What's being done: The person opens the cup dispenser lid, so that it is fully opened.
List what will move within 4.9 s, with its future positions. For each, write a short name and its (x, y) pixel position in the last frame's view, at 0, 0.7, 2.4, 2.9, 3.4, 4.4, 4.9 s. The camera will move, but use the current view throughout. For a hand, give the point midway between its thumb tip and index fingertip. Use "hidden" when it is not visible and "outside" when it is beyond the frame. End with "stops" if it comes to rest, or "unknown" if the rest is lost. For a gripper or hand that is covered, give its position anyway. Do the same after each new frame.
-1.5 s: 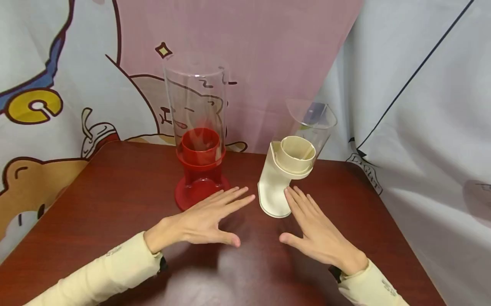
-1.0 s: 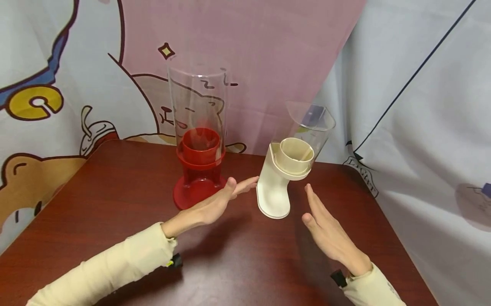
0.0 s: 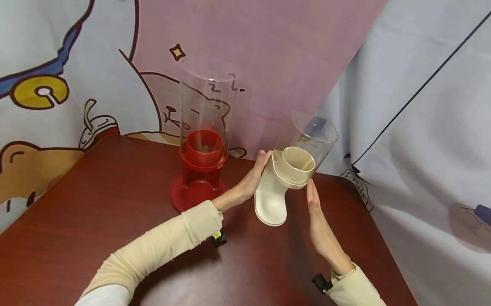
cream cup dispenser base: (279, 183) (282, 185) (288, 186) (286, 188) (282, 193) (269, 221) (266, 228)
short clear dispenser cover: (306, 145) (307, 148) (313, 152) (314, 154) (312, 158) (301, 181) (294, 186)
left hand: (272, 150) (274, 160) (290, 165) (293, 172) (291, 180) (275, 205) (267, 213)
right hand: (317, 187) (320, 185) (321, 169) (305, 179) unknown

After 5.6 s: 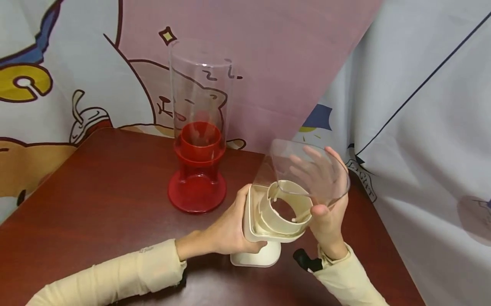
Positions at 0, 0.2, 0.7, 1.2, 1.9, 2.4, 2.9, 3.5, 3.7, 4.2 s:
short clear dispenser cover: (301, 182) (303, 183) (301, 182) (304, 183) (311, 182) (313, 181) (326, 173) (367, 162) (356, 173) (346, 183)
right hand: (327, 176) (329, 181) (330, 175) (335, 181) (345, 173) (345, 178) (379, 155) (408, 152) (388, 159) (366, 172)

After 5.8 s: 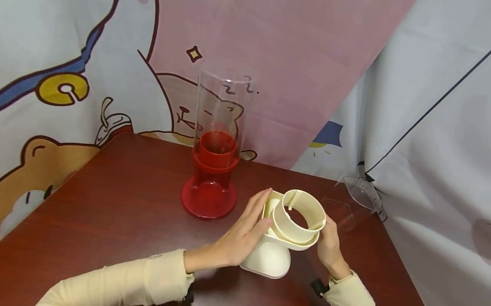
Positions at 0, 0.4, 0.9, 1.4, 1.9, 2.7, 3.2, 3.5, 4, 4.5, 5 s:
cream cup dispenser base: (280, 235) (276, 236) (272, 239) (276, 241) (276, 236) (279, 231) (290, 217) (297, 206) (308, 194) (312, 192) (313, 192)
left hand: (278, 204) (277, 190) (279, 183) (283, 203) (288, 215) (291, 212) (302, 201) (310, 194) (321, 179) (327, 172) (319, 177)
right hand: (315, 217) (318, 227) (306, 246) (313, 217) (305, 217) (298, 217) (314, 201) (321, 191) (331, 178) (336, 173) (348, 183)

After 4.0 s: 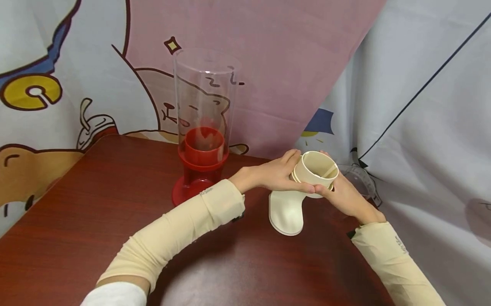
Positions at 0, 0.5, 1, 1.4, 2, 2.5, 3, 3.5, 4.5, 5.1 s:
red cup dispenser base: (202, 168) (202, 168) (202, 168) (202, 168) (202, 168) (202, 168) (202, 168) (204, 172) (206, 181) (203, 181)
tall clear cylindrical dispenser cover: (206, 107) (206, 107) (206, 107) (206, 107) (206, 107) (206, 107) (206, 107) (208, 110) (211, 117) (211, 118)
left hand: (312, 170) (319, 162) (310, 168) (297, 203) (258, 220) (214, 209) (174, 160) (182, 127) (177, 150) (189, 133)
right hand: (323, 169) (328, 163) (340, 173) (341, 202) (308, 222) (279, 212) (264, 171) (245, 145) (243, 142) (235, 163)

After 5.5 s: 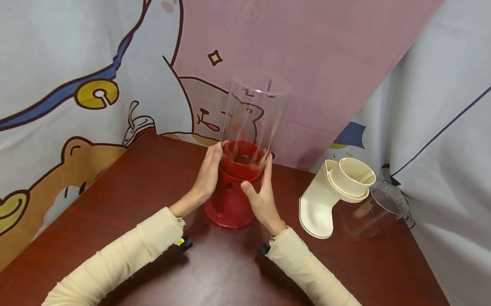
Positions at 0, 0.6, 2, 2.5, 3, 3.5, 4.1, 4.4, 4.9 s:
red cup dispenser base: (237, 184) (237, 184) (260, 247) (260, 247) (259, 248) (262, 246) stops
tall clear cylindrical dispenser cover: (254, 123) (254, 124) (295, 176) (300, 179) (305, 181) (300, 171) (304, 178) (301, 173) (320, 184)
left hand: (229, 142) (238, 150) (252, 214) (259, 227) (259, 230) (261, 229) stops
right hand: (265, 164) (261, 152) (307, 203) (337, 163) (341, 171) (337, 151) (342, 166) (336, 152) (367, 162)

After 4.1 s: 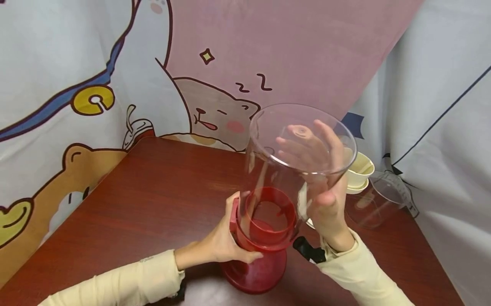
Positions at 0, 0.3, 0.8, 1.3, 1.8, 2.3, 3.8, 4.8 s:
tall clear cylindrical dispenser cover: (290, 172) (289, 167) (309, 177) (353, 134) (316, 125) (288, 149) (274, 164) (275, 163)
left hand: (259, 226) (259, 225) (260, 225) (262, 225) (261, 225) (260, 225) (261, 225) (249, 213)
right hand: (327, 157) (322, 144) (356, 152) (423, 121) (361, 104) (319, 132) (302, 158) (287, 191)

